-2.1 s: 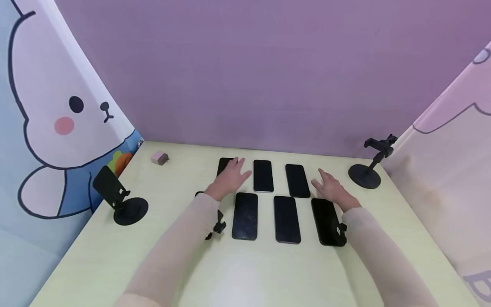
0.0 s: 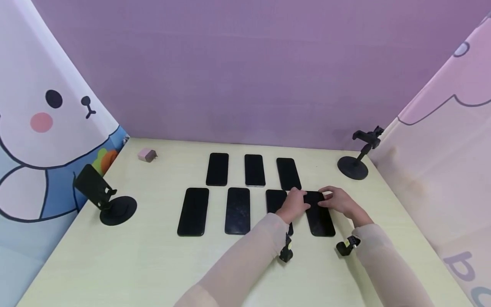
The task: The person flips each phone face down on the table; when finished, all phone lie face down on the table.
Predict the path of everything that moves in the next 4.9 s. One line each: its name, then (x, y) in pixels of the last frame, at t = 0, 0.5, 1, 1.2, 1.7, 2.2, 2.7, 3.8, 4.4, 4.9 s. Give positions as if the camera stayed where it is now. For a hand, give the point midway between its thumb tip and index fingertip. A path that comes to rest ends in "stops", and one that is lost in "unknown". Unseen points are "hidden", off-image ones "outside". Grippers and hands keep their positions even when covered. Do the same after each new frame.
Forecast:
left hand: (307, 199) (307, 199) (311, 196) (313, 195) (317, 188) (312, 186) (309, 193) (305, 194) (277, 189) (270, 196)
right hand: (318, 199) (320, 193) (320, 188) (321, 187) (319, 187) (315, 193) (316, 198) (316, 196) (296, 194) (282, 199)

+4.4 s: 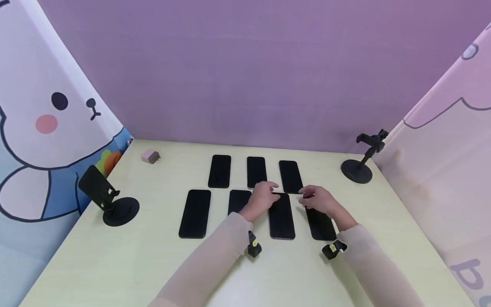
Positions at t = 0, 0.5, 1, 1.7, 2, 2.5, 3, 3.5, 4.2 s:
left hand: (279, 192) (272, 199) (270, 200) (272, 200) (275, 200) (282, 197) (284, 191) (281, 190) (274, 199)
right hand: (298, 197) (284, 202) (282, 203) (286, 197) (287, 195) (289, 192) (287, 193) (283, 197) (284, 202)

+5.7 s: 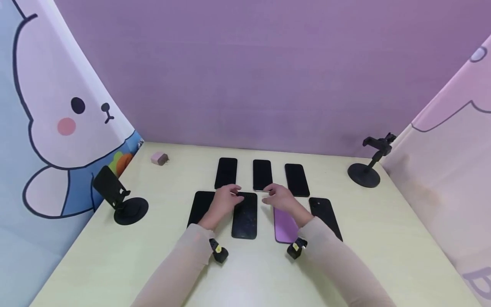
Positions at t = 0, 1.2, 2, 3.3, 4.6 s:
right hand: (262, 196) (249, 200) (253, 195) (250, 191) (246, 198)

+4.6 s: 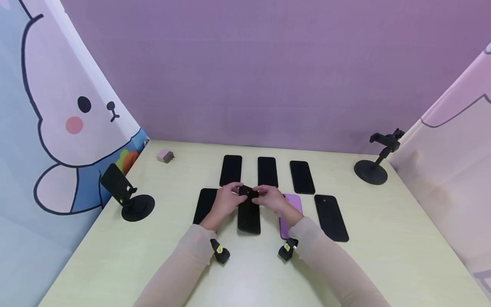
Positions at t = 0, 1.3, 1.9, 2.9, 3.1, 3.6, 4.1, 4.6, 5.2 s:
left hand: (244, 190) (242, 197) (213, 188) (200, 196) (201, 196) (203, 196) (209, 192) (211, 187) (209, 183)
right hand: (251, 196) (250, 200) (232, 192) (211, 197) (212, 197) (214, 193) (214, 189) stops

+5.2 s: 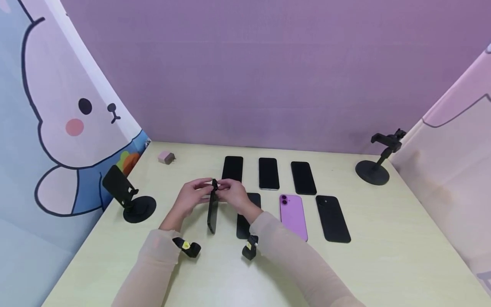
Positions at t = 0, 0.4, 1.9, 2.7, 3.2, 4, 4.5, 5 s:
left hand: (210, 184) (208, 187) (221, 176) (225, 179) (226, 178) (232, 173) (233, 168) (230, 166)
right hand: (214, 188) (212, 193) (234, 179) (232, 179) (235, 176) (237, 168) (236, 167) (233, 170)

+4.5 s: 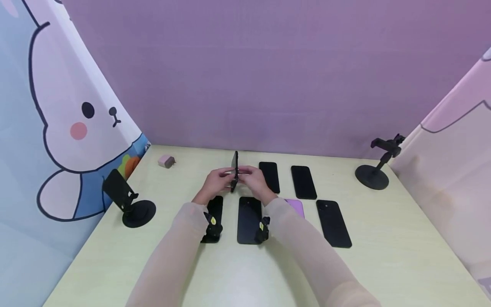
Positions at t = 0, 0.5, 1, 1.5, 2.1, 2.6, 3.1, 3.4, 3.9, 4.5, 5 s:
left hand: (233, 171) (231, 169) (229, 172) (226, 180) (225, 183) (247, 177) (264, 182) (262, 184) (263, 184) (264, 183) (266, 182)
right hand: (237, 171) (233, 174) (232, 179) (231, 184) (232, 185) (258, 181) (269, 182) (270, 183) (271, 183) (274, 179) (273, 175)

